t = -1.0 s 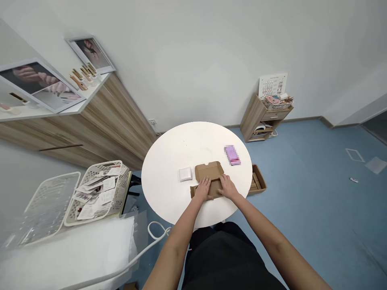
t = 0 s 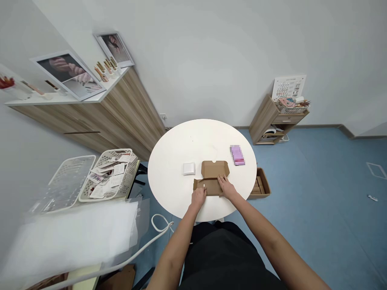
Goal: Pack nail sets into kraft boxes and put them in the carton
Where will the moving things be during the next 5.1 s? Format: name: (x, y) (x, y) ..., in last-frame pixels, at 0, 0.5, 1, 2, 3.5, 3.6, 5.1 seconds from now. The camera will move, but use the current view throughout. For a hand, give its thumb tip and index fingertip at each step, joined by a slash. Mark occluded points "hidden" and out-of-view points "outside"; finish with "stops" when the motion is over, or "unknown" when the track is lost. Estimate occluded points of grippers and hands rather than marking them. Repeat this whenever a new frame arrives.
kraft cardboard mailer box: (213, 179) (214, 178) (212, 179) (214, 178) (213, 171) stops
white foam-wrapped packet: (189, 168) (189, 168) (189, 168) (189, 168) (190, 173) (189, 173) (212, 181)
left hand: (205, 190)/(205, 193) (202, 184)/(204, 185) (194, 188)/(195, 186) (203, 185)/(204, 185) (189, 176)/(187, 172) (190, 174)/(189, 172) (203, 163)/(199, 160)
right hand: (221, 197)/(216, 176) (221, 197)/(216, 177) (221, 197)/(216, 176) (220, 197)/(216, 177) (204, 186)/(202, 178) (198, 186)/(198, 178) (229, 163)/(228, 164)

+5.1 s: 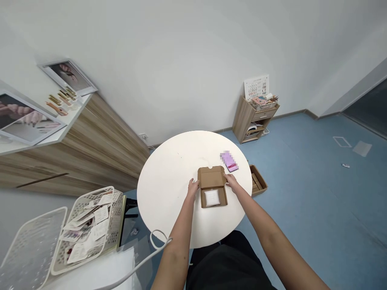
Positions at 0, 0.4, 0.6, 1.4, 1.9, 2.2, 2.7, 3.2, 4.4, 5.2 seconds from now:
kraft cardboard mailer box: (213, 186) (212, 188) (213, 190) (214, 200) (212, 193) (210, 191) (210, 190) (210, 191) (242, 189) (272, 182)
left hand: (198, 180)/(193, 177) (199, 178)/(198, 173) (200, 182)/(201, 177) (205, 216)/(204, 202) (201, 203)/(200, 195) (197, 190)/(198, 192) (198, 189)/(198, 189) (199, 192)/(198, 190) (228, 192)/(232, 184) (266, 191)/(260, 183)
right hand: (224, 173)/(223, 174) (221, 174)/(222, 171) (223, 178)/(221, 176) (231, 212)/(224, 197) (226, 197)/(223, 187) (222, 184)/(219, 184) (221, 184)/(218, 182) (222, 187)/(218, 182) (256, 195)/(256, 179) (281, 181)/(278, 182)

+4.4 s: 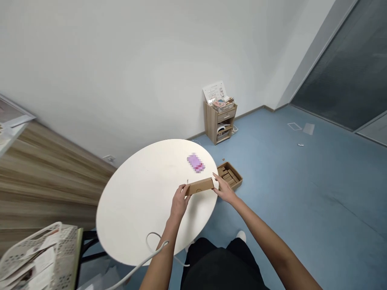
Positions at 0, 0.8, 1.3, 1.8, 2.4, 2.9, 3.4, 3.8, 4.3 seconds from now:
kraft cardboard mailer box: (201, 186) (238, 173) (228, 176) (224, 178) (231, 167) hidden hidden hidden hidden
left hand: (189, 193)/(191, 184) (234, 183)/(229, 177) (225, 180)/(222, 180) (227, 185)/(221, 183) (236, 175)/(235, 171) (215, 224)/(209, 219) outside outside outside
right hand: (215, 189)/(213, 174) (245, 171)/(244, 172) (233, 177)/(231, 175) unknown

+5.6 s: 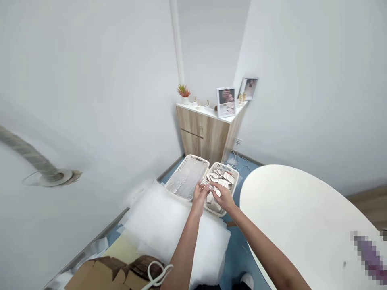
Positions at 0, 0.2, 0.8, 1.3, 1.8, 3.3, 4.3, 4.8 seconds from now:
clear hinged plastic case: (206, 186) (237, 198) (345, 245) (357, 258) (320, 250) (298, 239) (298, 239) (304, 239)
card of dark press-on nails: hidden hidden hidden hidden hidden (224, 194) (297, 233) (302, 237)
left hand: (207, 185)/(203, 180) (243, 200)/(231, 184) (325, 237)/(316, 226) (339, 248)/(325, 238) (289, 226)/(290, 229) (220, 215)/(216, 203) (284, 240)/(282, 222) (287, 243)/(284, 228)
right hand: (214, 192)/(209, 184) (247, 200)/(242, 193) (338, 246)/(324, 233) (354, 261)/(335, 245) (327, 250)/(319, 253) (222, 199)/(219, 195) (286, 223)/(281, 221) (321, 251)/(315, 247)

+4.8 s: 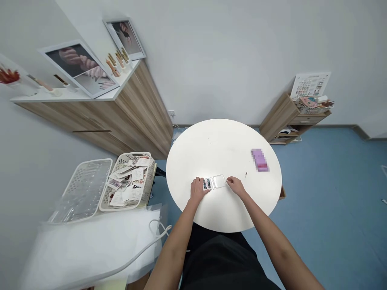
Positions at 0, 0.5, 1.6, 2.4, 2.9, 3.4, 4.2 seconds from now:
clear hinged plastic case: (214, 182) (213, 183) (213, 191) (215, 166) (213, 165) (217, 166) (217, 166)
card of dark press-on nails: (207, 184) (207, 185) (213, 192) (215, 166) (213, 165) (217, 166) (217, 166)
translucent white foam sheet: hidden hidden hidden hidden hidden (93, 256) (85, 266)
left hand: (208, 191)/(204, 181) (206, 189)/(203, 182) (211, 204)/(214, 193) (217, 203)/(206, 182) (215, 199)/(207, 183) (144, 245)/(137, 238) (114, 282)/(122, 269)
right hand: (228, 182)/(226, 180) (225, 182)/(223, 180) (220, 201)/(213, 194) (216, 172)/(214, 162) (211, 172)/(210, 162) (165, 213)/(158, 205) (137, 254)/(125, 250)

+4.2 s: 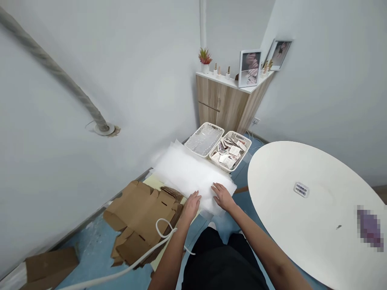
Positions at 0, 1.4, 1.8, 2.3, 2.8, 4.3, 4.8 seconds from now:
clear hinged plastic case: (301, 189) (301, 189) (301, 189) (301, 189) (304, 184) (350, 211) (350, 211)
card of dark press-on nails: (301, 189) (301, 189) (301, 189) (301, 189) (301, 184) (314, 206) (314, 206)
translucent white foam sheet: (193, 176) (287, 209) (294, 203) (287, 189) hidden (305, 200) (311, 208)
left hand: (198, 200)/(202, 197) (298, 209)/(297, 213) (305, 197)/(302, 198) (291, 210)/(289, 197) unknown
right hand: (215, 196)/(211, 187) (326, 209)/(338, 197) (304, 217)/(304, 207) (301, 198)/(298, 194) (298, 191)/(302, 181) (299, 219)/(301, 209) (310, 239)/(303, 234)

